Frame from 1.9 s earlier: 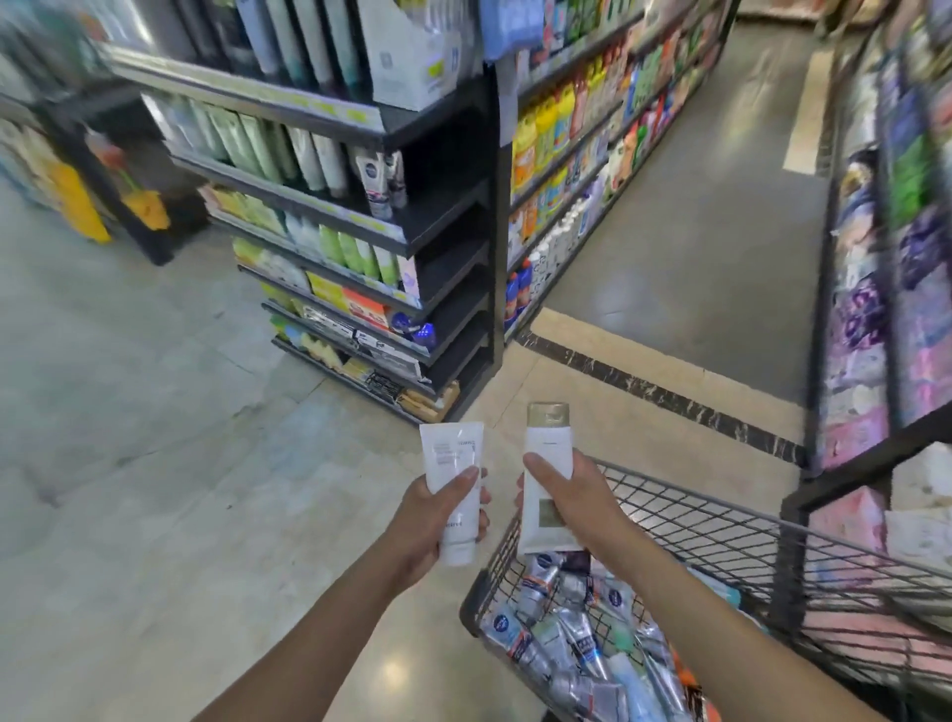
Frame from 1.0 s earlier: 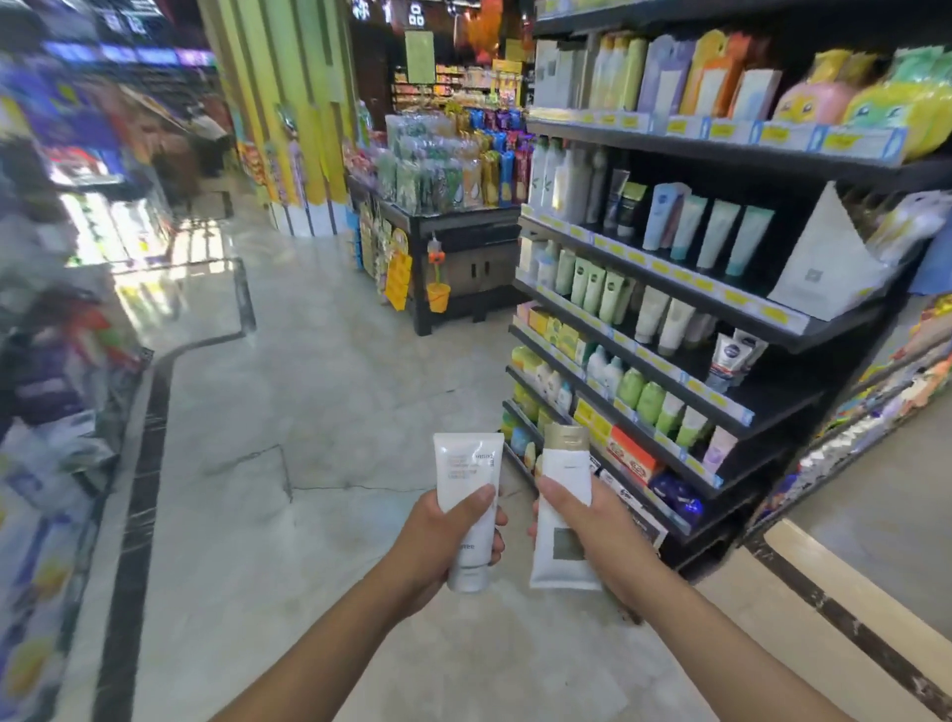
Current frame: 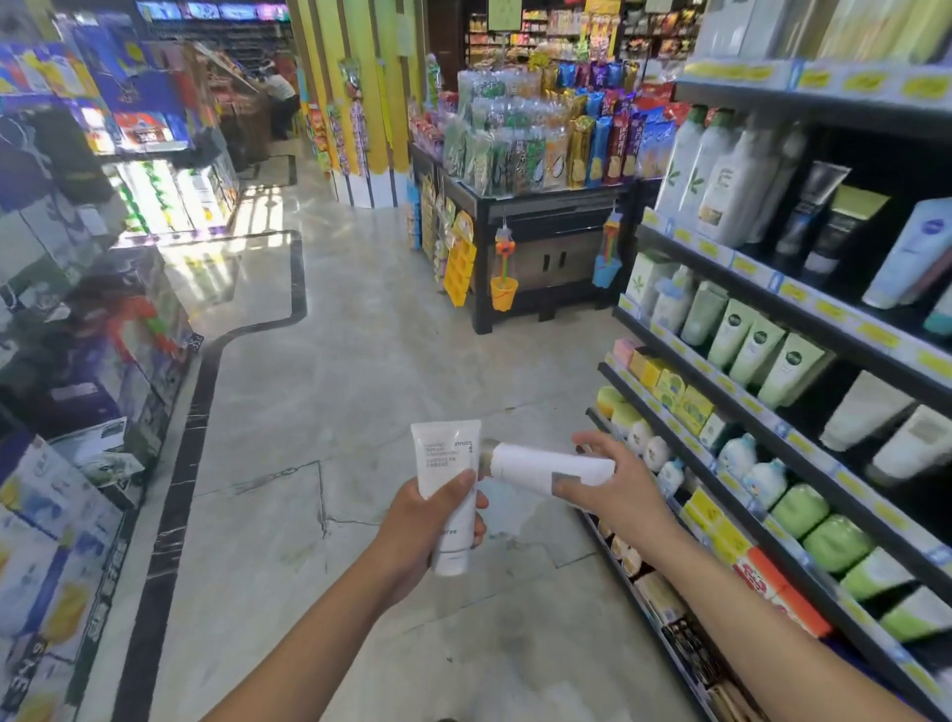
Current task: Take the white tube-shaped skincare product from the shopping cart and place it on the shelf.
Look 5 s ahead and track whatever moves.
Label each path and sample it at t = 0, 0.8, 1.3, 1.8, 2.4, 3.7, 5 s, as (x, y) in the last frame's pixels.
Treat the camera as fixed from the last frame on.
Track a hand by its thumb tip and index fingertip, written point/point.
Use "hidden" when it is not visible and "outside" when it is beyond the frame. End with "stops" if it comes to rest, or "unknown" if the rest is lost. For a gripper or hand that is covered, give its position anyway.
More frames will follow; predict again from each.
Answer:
white tube with white cap: (449, 494) (609, 390) (698, 380) (705, 371) (703, 374) (830, 402) (840, 416)
white tube with gold cap: (547, 470) (740, 433) (884, 420) (904, 436) (901, 435) stops
left hand: (473, 467)/(479, 477) (634, 389)/(631, 406) (720, 380)/(718, 394) (726, 373)/(724, 386) (723, 377)/(721, 387) (829, 409)/(828, 399) (821, 436)/(831, 409)
right hand: (555, 479)/(572, 437) (747, 434)/(766, 428) (877, 433)/(905, 417) (899, 447)/(936, 442) (901, 443)/(941, 444) (845, 544)/(890, 515) (842, 553)/(891, 522)

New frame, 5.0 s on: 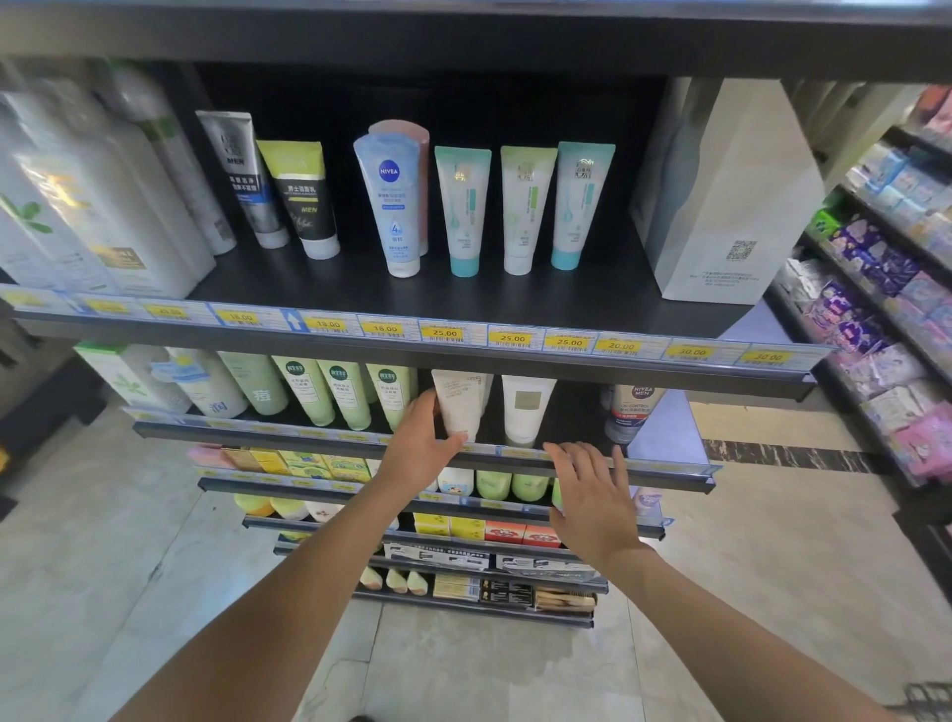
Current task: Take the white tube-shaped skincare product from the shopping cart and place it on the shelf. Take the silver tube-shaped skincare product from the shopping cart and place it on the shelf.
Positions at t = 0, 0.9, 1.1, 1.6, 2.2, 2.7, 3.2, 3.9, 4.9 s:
left hand: (463, 437)/(447, 398) (426, 545)/(425, 468) (453, 603)/(459, 505) outside unknown
right hand: (553, 519)/(553, 458) (548, 556)/(564, 488) (602, 622)/(624, 540) outside unknown

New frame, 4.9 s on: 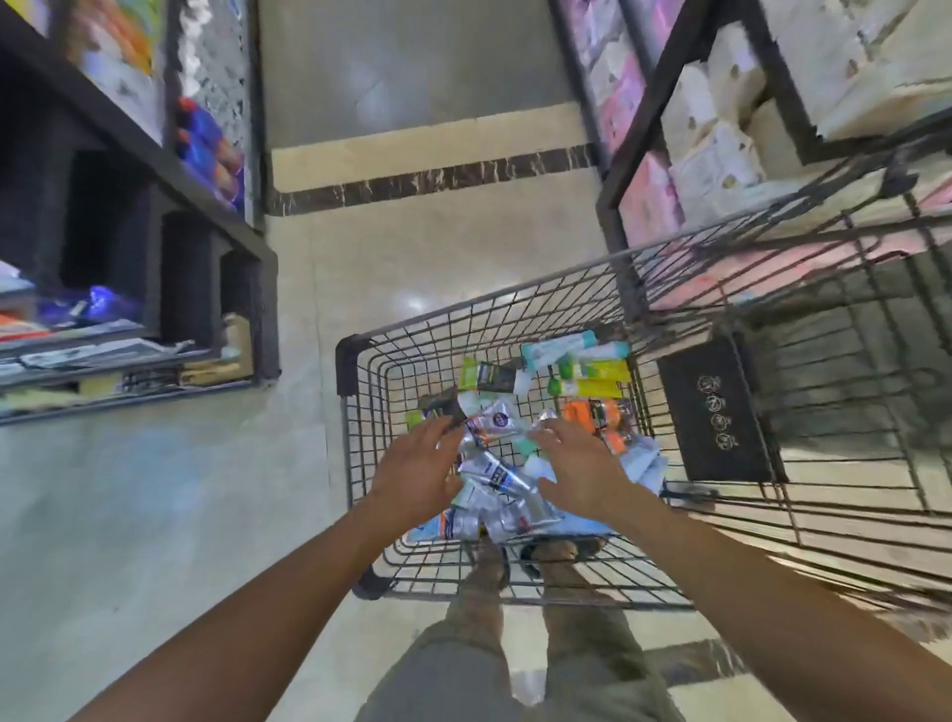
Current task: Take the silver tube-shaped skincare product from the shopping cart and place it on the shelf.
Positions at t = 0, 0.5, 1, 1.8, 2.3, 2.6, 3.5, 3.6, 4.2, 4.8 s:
silver Nivea Men tube: hidden (423, 457) (423, 459) (424, 447) (442, 450) (429, 522) outside outside outside outside
silver Nivea Men tube: (522, 517) (522, 517) (511, 501) (525, 453) (533, 477) (549, 573) outside outside outside outside
left hand: (460, 484)/(459, 428) (447, 528)/(441, 485) (446, 494)/(425, 474) (439, 470)/(419, 457) (460, 479)/(445, 451) (453, 543)/(418, 504) outside outside outside outside
right hand: (541, 482)/(535, 433) (533, 532)/(511, 514) (525, 526)/(513, 488) (520, 484)/(527, 465) (523, 486)/(537, 454) (555, 507)/(533, 500) outside outside outside outside

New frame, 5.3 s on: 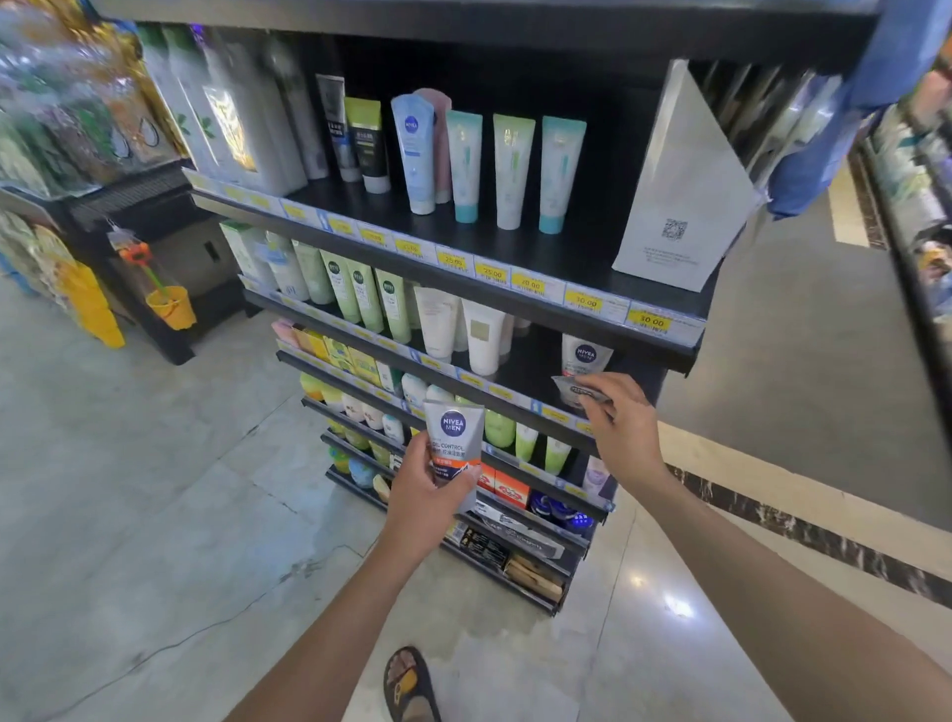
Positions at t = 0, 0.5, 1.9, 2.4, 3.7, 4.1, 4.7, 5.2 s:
silver Nivea Men tube: (454, 454) (442, 426) (485, 424) (594, 430) (633, 402) (634, 389) (635, 382) (625, 378)
silver Nivea Men tube: (580, 393) (574, 382) stops
left hand: (477, 468)/(455, 437) (467, 444)/(446, 421) (508, 445)/(485, 418) (615, 454)/(596, 414) (526, 469)/(539, 396) (529, 469)/(540, 395) (527, 457)/(539, 394) (540, 452)/(547, 395)
right hand: (587, 400)/(576, 381) (579, 379)/(592, 366) (583, 406)/(597, 395) (582, 458)/(592, 423) (620, 434)/(617, 426) (617, 413)/(624, 402) (612, 408)/(624, 397) (616, 424)/(630, 403)

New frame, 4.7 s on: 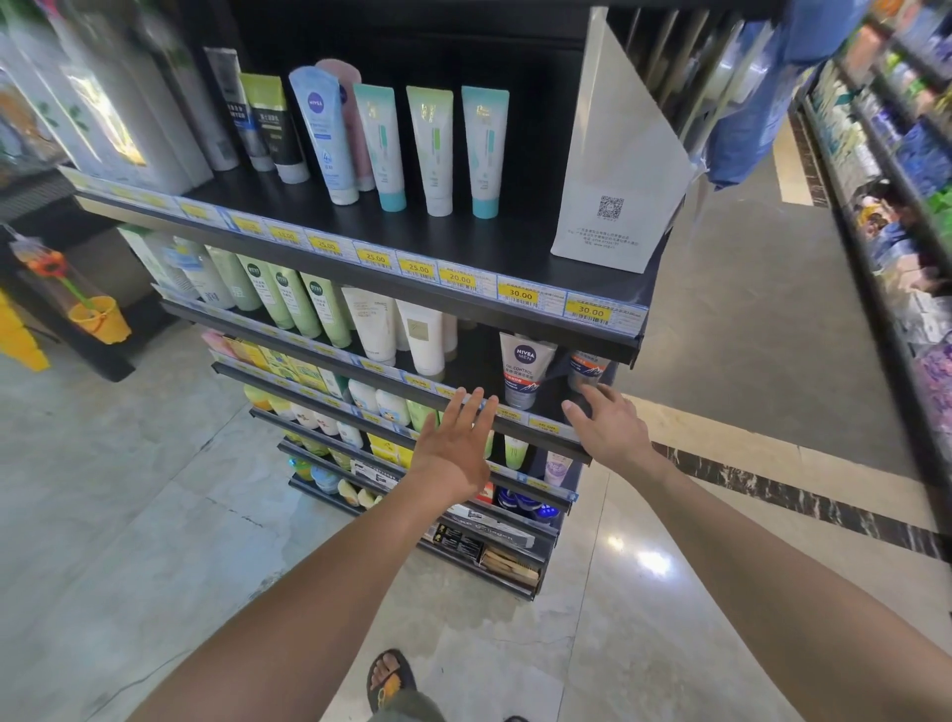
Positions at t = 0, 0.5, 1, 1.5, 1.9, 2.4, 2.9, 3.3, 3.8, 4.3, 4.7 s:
left hand: (481, 461)/(489, 393) (489, 460)/(493, 397) (487, 490)/(494, 386) outside unknown
right hand: (566, 400)/(579, 386) (568, 422)/(583, 396) (637, 491)/(679, 411) outside unknown

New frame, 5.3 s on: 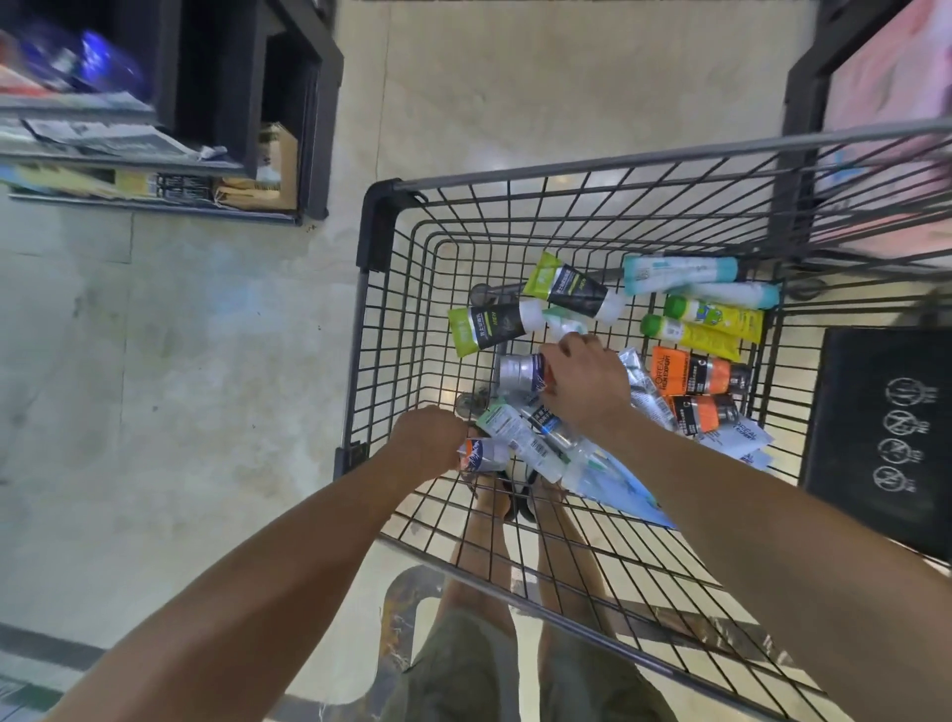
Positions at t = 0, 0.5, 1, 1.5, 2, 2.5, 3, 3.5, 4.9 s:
silver Nivea Men tube: (473, 454) (488, 427) (492, 312) hidden hidden hidden outside outside outside
silver Nivea Men tube: (535, 372) (584, 357) (819, 179) outside hidden outside outside outside outside
left hand: (459, 452)/(453, 438) (465, 447)/(453, 430) (459, 338)/(436, 320) (424, 51)/(391, 109) unknown
right hand: (548, 397)/(554, 358) (586, 398)/(605, 331) (743, 275)/(854, 170) unknown

